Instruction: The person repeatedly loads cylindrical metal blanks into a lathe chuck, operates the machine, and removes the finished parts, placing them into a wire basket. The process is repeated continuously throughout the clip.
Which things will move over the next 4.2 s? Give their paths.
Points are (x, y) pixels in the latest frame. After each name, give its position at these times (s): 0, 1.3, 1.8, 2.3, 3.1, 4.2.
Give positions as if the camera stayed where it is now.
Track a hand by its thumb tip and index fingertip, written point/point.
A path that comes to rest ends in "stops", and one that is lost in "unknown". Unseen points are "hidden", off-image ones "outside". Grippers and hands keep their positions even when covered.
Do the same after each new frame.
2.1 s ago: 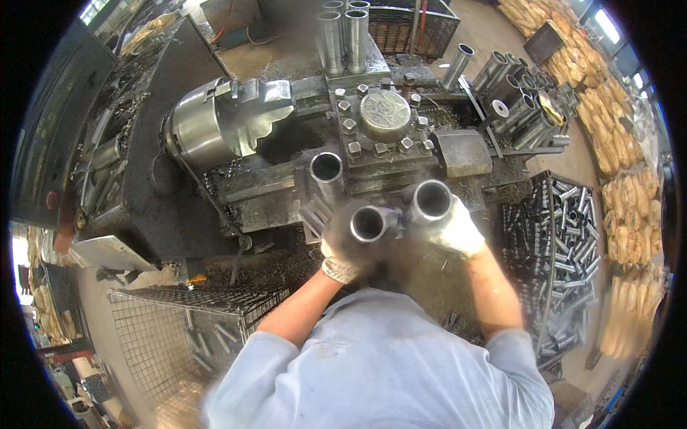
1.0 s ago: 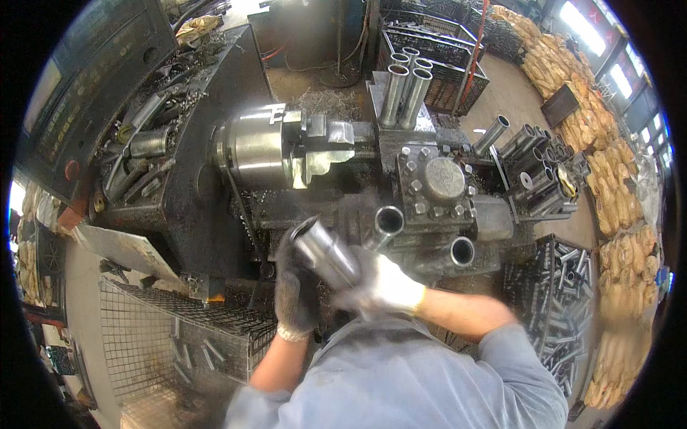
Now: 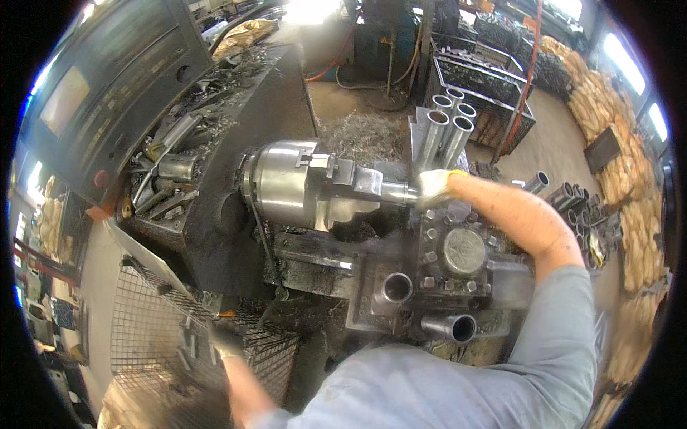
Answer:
flared steel tube: (449, 327) (449, 327) (353, 397) outside hidden hidden
left hand: (208, 319)/(222, 321) (318, 349)/(313, 341) (323, 428)/(313, 422) outside outside unknown
right hand: (412, 212)/(421, 203) (461, 337)/(470, 313) (354, 382)/(358, 373) outside unknown

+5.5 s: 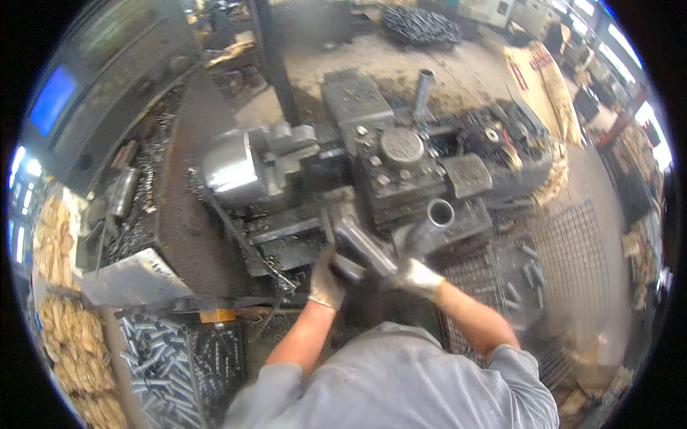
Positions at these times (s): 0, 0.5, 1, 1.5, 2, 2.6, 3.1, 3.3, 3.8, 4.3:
flared steel tube: (428, 227) (428, 227) (314, 276) (304, 207) (334, 138) (317, 139) (323, 139) (323, 139) hidden hidden
steel half sleeve: (347, 267) (293, 243) (308, 286) hidden hidden hidden hidden hidden hidden hidden
steel half sleeve: hidden (361, 242) (361, 238) (310, 215) hidden hidden hidden hidden hidden hidden
left hand: (333, 246)/(347, 242) (265, 221)/(297, 219) (292, 250)/(315, 251) (253, 223)/(289, 193) (292, 274)/(288, 270) (218, 332)/(228, 329) (174, 208)/(158, 191) (165, 118)/(143, 92) (310, 364)/(305, 364) outside
right hand: (383, 284)/(388, 273) (470, 253)/(477, 222) (364, 254)/(369, 236) (303, 244)/(315, 206) (357, 144)/(342, 129) (332, 152)/(311, 130) (375, 251)/(365, 236) (366, 276)/(352, 262) (347, 324)/(338, 318) (320, 417)/(316, 414)

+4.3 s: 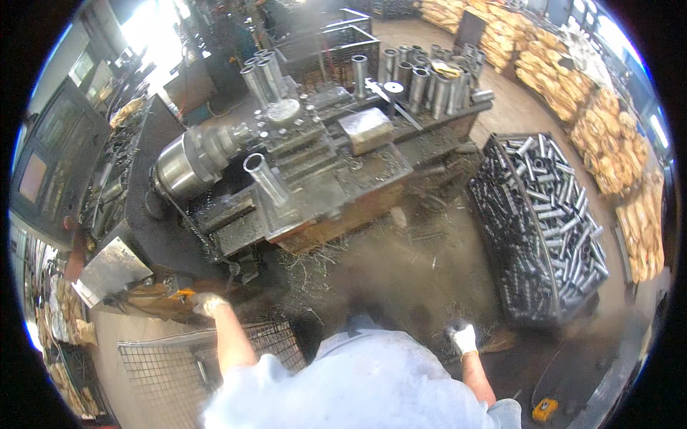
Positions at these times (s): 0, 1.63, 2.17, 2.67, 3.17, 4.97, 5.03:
flared steel tube: (247, 133) (247, 133) (247, 133) (242, 139) (258, 120) (310, 174) (310, 174)
flared steel tube: (265, 179) (265, 179) (265, 179) (265, 179) (265, 179) (227, 223) (226, 217)
left hand: (192, 295)/(199, 298) (203, 225)/(191, 227) (207, 227)/(187, 216) (183, 153)/(171, 149) (187, 155)/(174, 149) (201, 221)/(225, 206) (202, 218)/(225, 202)
right hand: (445, 327)/(447, 323) (246, 146)/(249, 147) (254, 115)/(257, 115) (258, 150)/(258, 142) (281, 114)/(279, 105) (261, 214)/(270, 209) (250, 215)/(261, 209)

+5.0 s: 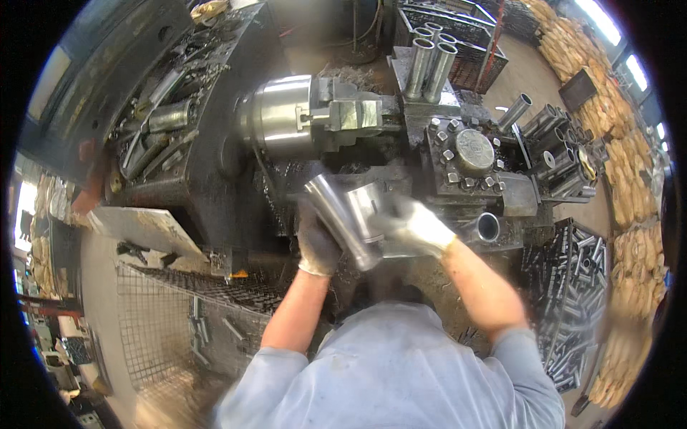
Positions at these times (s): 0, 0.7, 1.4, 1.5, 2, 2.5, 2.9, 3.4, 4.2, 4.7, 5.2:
flared steel tube: (480, 228) (480, 228) (480, 228) (480, 228) (480, 228) (480, 228) (471, 240) (338, 428) outside stops
flared steel tube: (341, 222) (394, 113) (388, 114) (392, 113) (391, 115) (391, 115) (391, 115) hidden hidden hidden hidden
left hand: (298, 200)/(336, 190) (314, 121)/(305, 73) (219, 290)/(231, 291) (219, 287)/(229, 288) (153, 184)/(130, 173) (209, 175)/(188, 152) (373, 344)/(361, 338) (363, 427)/(355, 425) outside outside outside
right hand: (370, 229)/(376, 217) (417, 126)/(410, 110) (390, 133)/(381, 113) (401, 124)/(392, 98) (535, 194)/(538, 184) (517, 256)/(519, 243) (463, 246)/(466, 223) (349, 405)/(344, 393) outside outside outside

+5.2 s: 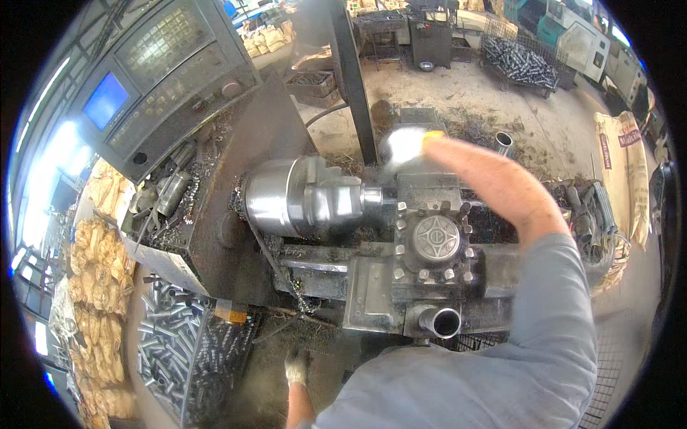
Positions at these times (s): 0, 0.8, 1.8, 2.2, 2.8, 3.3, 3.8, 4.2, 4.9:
flared steel tube: (439, 322) (439, 322) (439, 322) (330, 320) (327, 208) (377, 194) (372, 186) (369, 197) (369, 197)
flared steel tube: (372, 197) (392, 168) hidden hidden hidden hidden hidden hidden hidden
steel half sleeve: hidden hidden (345, 328) (326, 323) hidden hidden hidden hidden hidden
steel half sleeve: hidden hidden (374, 309) (373, 303) (358, 215) hidden hidden hidden hidden
left hand: (303, 347)/(304, 348) (305, 199)/(292, 170) (335, 297)/(359, 307) (330, 293)/(346, 300) (312, 226)/(287, 184) (304, 263)/(295, 245) (231, 323)/(236, 321) (213, 309)/(200, 304) (295, 259)/(286, 248)
right hand: (398, 168)/(403, 158) (430, 189)/(438, 162) (483, 348)/(507, 327) (376, 322)/(383, 302) (356, 249)/(365, 202) (395, 216)/(393, 192) (381, 203)/(372, 177) (419, 245)/(413, 220) (363, 348)/(358, 335)

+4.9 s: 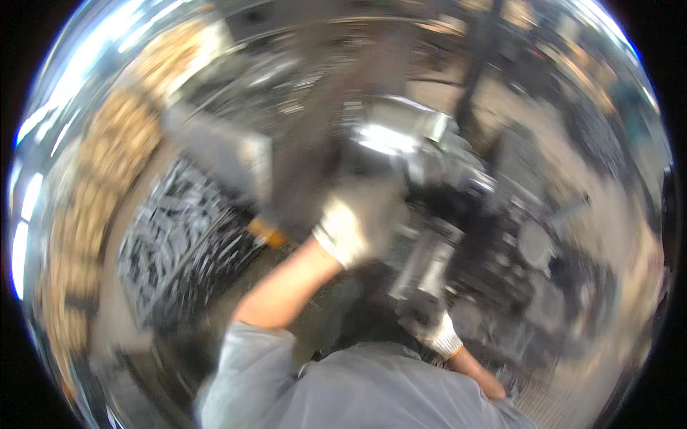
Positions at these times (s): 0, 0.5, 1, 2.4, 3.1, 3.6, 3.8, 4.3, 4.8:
flared steel tube: hidden hidden hidden hidden (149, 361) outside outside outside outside
flared steel tube: hidden hidden hidden (172, 254) (143, 355) outside outside outside outside
left hand: (385, 204)/(380, 189) outside outside (177, 295)/(167, 286) (160, 372)/(164, 372) outside outside outside unknown
right hand: (401, 322)/(401, 307) (301, 338)/(297, 332) (264, 348)/(264, 339) (171, 247)/(175, 245) (135, 342)/(136, 344) outside outside outside outside

